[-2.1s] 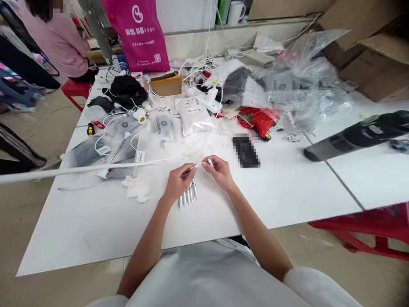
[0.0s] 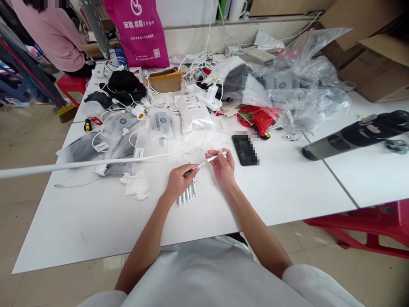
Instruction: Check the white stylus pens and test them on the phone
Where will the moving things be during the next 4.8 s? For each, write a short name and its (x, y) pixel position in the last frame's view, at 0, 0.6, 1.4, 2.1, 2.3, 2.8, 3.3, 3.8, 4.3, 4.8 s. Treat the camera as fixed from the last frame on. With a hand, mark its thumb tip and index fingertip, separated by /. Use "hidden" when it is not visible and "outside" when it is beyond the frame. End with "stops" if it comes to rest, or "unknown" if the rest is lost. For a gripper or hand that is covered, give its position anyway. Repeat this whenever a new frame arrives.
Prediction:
white stylus pen with grey grip: (204, 163) (199, 165) (197, 165) (197, 165) (198, 165) (196, 165) (197, 167) (196, 165) stops
left hand: (199, 169)/(201, 168) (196, 172)/(199, 165) (194, 167)/(196, 166) (194, 168)/(196, 165) (193, 167)/(195, 164) (193, 167)/(194, 164) (194, 168)/(194, 166) (194, 167)/(194, 165) (194, 167)/(192, 166) (190, 162)/(189, 161)
right hand: (219, 151)/(221, 154) (203, 160)/(206, 160) (201, 160)/(208, 161) (199, 163)/(201, 164) (198, 164)/(201, 168) (199, 163)/(201, 165) (200, 163)/(199, 167) (199, 164)/(200, 162) (200, 163)/(200, 165) (203, 160)/(204, 169)

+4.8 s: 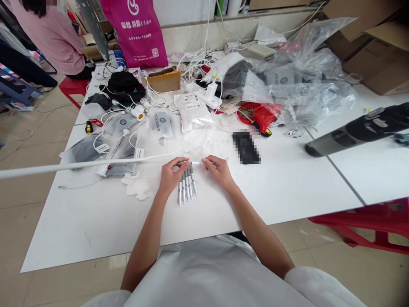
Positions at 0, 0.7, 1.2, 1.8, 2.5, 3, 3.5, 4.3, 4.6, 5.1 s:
white stylus pen with grey grip: (197, 163) (200, 158) (212, 154) (221, 160) (217, 161) (199, 173) (200, 178) stops
white stylus pen with grey grip: (180, 190) (180, 190) (180, 190) (180, 190) (180, 190) (185, 195) (190, 191) (185, 183) stops
left hand: (190, 162)/(189, 161) (185, 158)/(184, 157) (190, 162)/(191, 161) (176, 154)/(179, 156) (185, 159)/(185, 158) (199, 206)/(190, 173) (205, 200)/(202, 170) (192, 167)/(193, 156) (172, 154)/(176, 157) (173, 155)/(176, 159)
right hand: (202, 159)/(204, 168) (205, 158)/(204, 157) (225, 146)/(221, 150) (235, 146)/(235, 157) (236, 143)/(225, 150) (204, 195)/(198, 180) (206, 196)/(198, 182) (211, 149)/(215, 158) (216, 141)/(223, 155) (216, 143)/(225, 156)

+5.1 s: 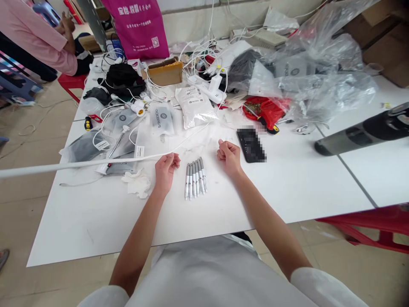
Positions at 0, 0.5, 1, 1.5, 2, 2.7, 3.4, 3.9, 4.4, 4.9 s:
white stylus pen with grey grip: (187, 182) (187, 182) (187, 184) (187, 183) (189, 183) (190, 184) (189, 184) (189, 184) (184, 183) (193, 158)
left hand: (174, 154)/(177, 158) (185, 161)/(180, 171) (198, 174)/(185, 174) (196, 173)/(186, 176) (191, 168)/(184, 173) (191, 171)/(186, 175) (191, 172)/(186, 176) (189, 171)/(185, 174) (184, 173)/(181, 174) (187, 156)/(185, 155)

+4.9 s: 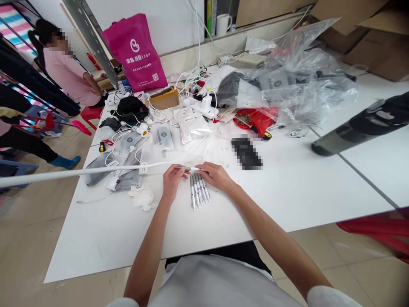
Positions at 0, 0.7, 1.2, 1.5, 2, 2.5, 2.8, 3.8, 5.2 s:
left hand: (184, 168)/(183, 167) (183, 168)/(185, 168) (182, 169)/(181, 175) (186, 170)/(184, 173) (187, 171)/(184, 164) (182, 168)/(184, 175) (190, 172)/(183, 177) (183, 171)/(183, 171) (188, 175)/(190, 173)

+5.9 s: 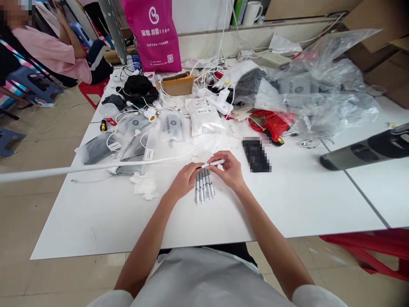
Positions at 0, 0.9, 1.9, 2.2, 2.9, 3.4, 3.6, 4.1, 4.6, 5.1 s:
right hand: (207, 169)/(214, 156) (213, 166)/(220, 151) (216, 161)/(225, 147) (225, 153)/(231, 144) (213, 159)/(212, 160) (210, 162)/(209, 162) (208, 163)/(207, 163) (222, 153)/(219, 154) (219, 155)/(220, 156) (205, 165)/(209, 161)

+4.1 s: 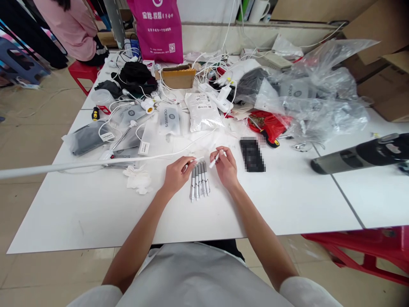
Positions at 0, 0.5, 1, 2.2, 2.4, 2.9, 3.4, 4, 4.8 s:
right hand: (220, 151)/(217, 151) (217, 152)/(217, 153) (202, 161)/(206, 158) (207, 155)/(209, 166) (209, 154)/(210, 166) (202, 163)/(205, 161) (200, 164)/(201, 164) stops

